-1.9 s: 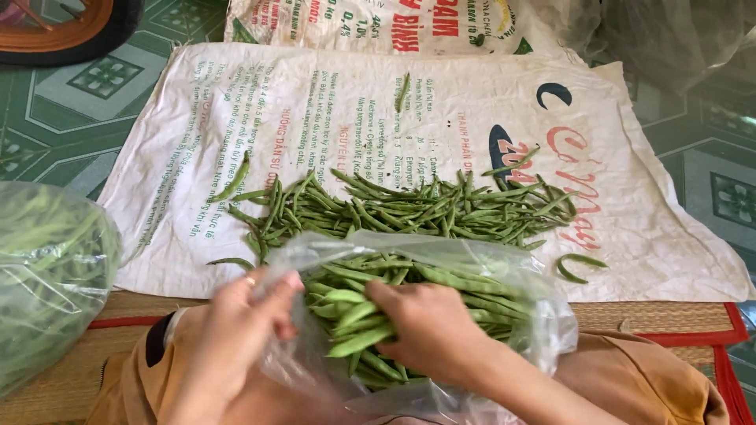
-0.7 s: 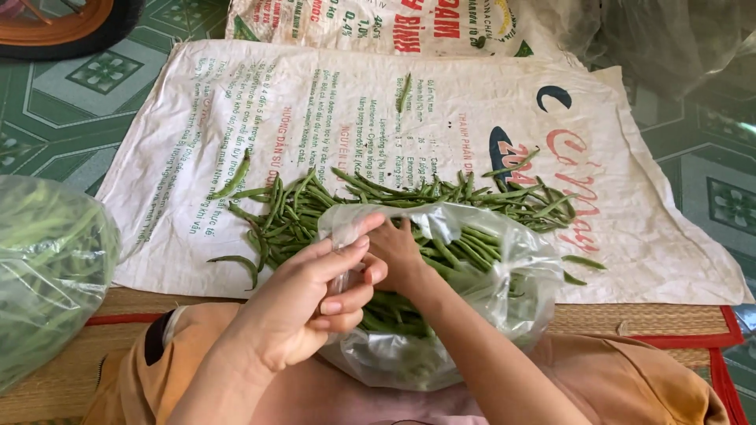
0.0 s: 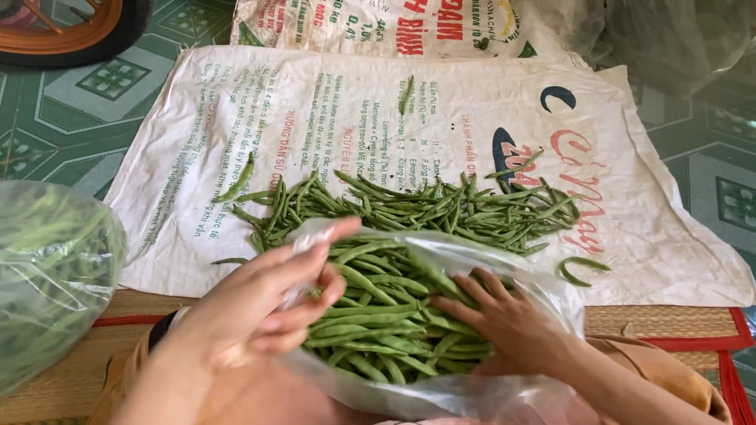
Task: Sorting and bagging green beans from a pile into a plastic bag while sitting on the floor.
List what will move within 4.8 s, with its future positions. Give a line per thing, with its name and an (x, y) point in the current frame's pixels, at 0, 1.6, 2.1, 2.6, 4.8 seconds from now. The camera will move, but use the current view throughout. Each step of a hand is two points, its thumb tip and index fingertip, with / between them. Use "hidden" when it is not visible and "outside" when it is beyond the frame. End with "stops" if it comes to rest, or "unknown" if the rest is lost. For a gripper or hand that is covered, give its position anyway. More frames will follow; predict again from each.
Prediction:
clear plastic bag of green beans: (419, 319) (402, 311) stops
curved green bean: (569, 273) (554, 279) (532, 260) hidden hidden
right hand: (473, 380)/(433, 291) (569, 286)/(557, 268) (535, 264)/(532, 257) (527, 283)/(516, 277) (444, 221)/(428, 217)

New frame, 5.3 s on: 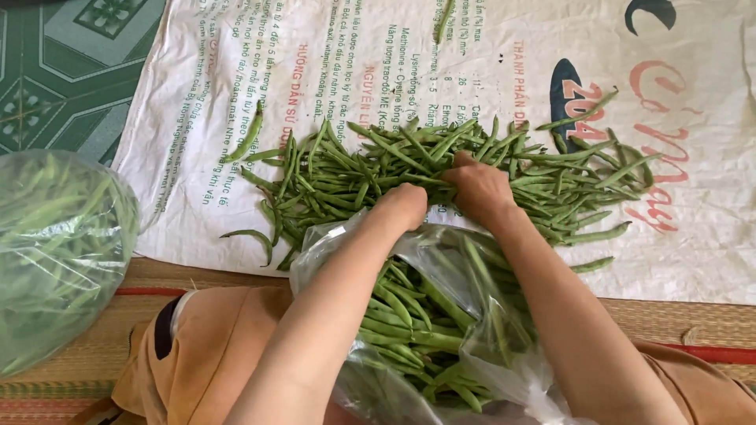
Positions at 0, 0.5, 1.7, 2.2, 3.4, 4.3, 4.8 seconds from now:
handful of green beans: hidden hidden (470, 166) (449, 193) (474, 180) (469, 192) (508, 182)
handful of green beans: hidden hidden hidden hidden (401, 149) (396, 181) (410, 147)
left hand: (413, 208)/(411, 219) (387, 209)/(388, 192) (408, 167)/(404, 160) (422, 213)/(417, 212) (396, 165)/(390, 153) (391, 199)/(393, 183) (420, 148)/(410, 149)
right hand: (459, 196)/(441, 184) (454, 200)/(441, 182) (482, 206)/(481, 193) (472, 216)/(467, 206) (471, 198)/(493, 205) (465, 208)/(481, 214) (484, 180)/(485, 191)

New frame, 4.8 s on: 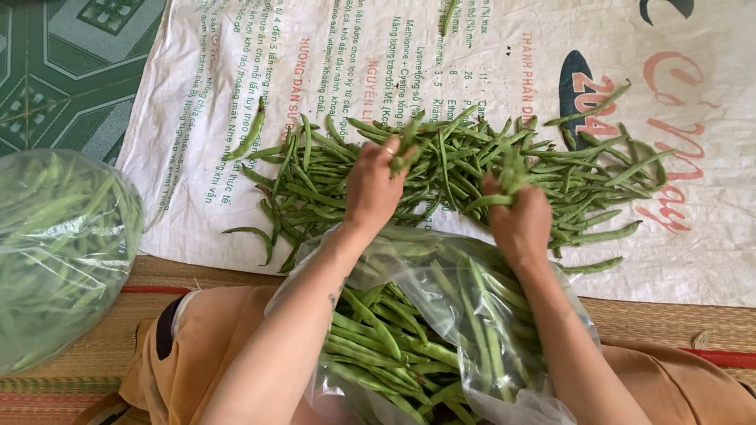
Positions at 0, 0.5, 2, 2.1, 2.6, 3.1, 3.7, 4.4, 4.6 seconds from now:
handful of green beans: (508, 183) outside (410, 355) stops
handful of green beans: (404, 148) (347, 342) hidden hidden hidden hidden hidden hidden hidden
left hand: (414, 149)/(405, 149) (380, 396)/(373, 410) (302, 131)/(306, 133) (307, 157)/(310, 156) (333, 129)/(330, 133) (357, 147)/(360, 153) (385, 146)/(432, 118) (416, 162)/(447, 179) (447, 145)/(461, 136)
right hand: (483, 181)/(485, 192) outside (483, 383)/(465, 319) (486, 388)/(466, 321) (484, 386)/(464, 319) (476, 390)/(462, 322) (463, 389)/(458, 321) (466, 400)/(451, 326) (464, 393)/(452, 322)

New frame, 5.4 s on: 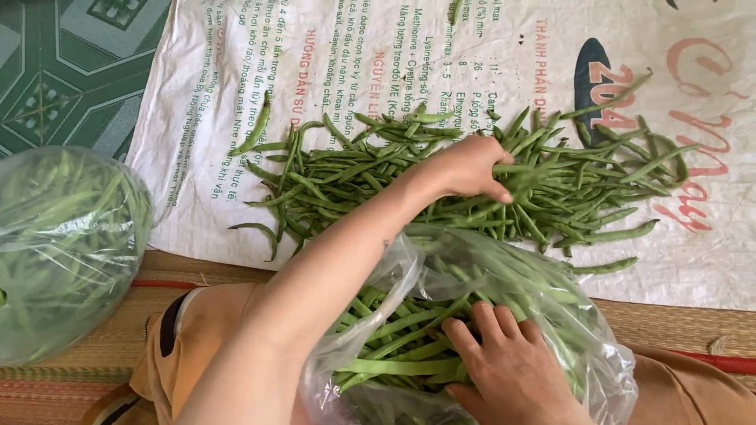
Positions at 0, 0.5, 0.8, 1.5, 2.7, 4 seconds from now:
clear plastic bag of green beans: (458, 328) (458, 328) (458, 328) (458, 328) (458, 328) (451, 383)
handful of green beans: hidden (432, 187) (422, 175) (413, 149) (316, 146) hidden
handful of green beans: hidden hidden (515, 214) (517, 221) (514, 157) hidden
left hand: (502, 204)/(504, 187) (431, 211)/(438, 207) (406, 187)/(421, 161) (425, 158)/(432, 159) (330, 124)/(352, 138) outside/(416, 419)
right hand: (458, 392)/(450, 323) (560, 228)/(542, 211) (522, 224)/(517, 206) (533, 229)/(526, 223) (515, 165)/(520, 159) (390, 347)/(372, 297)

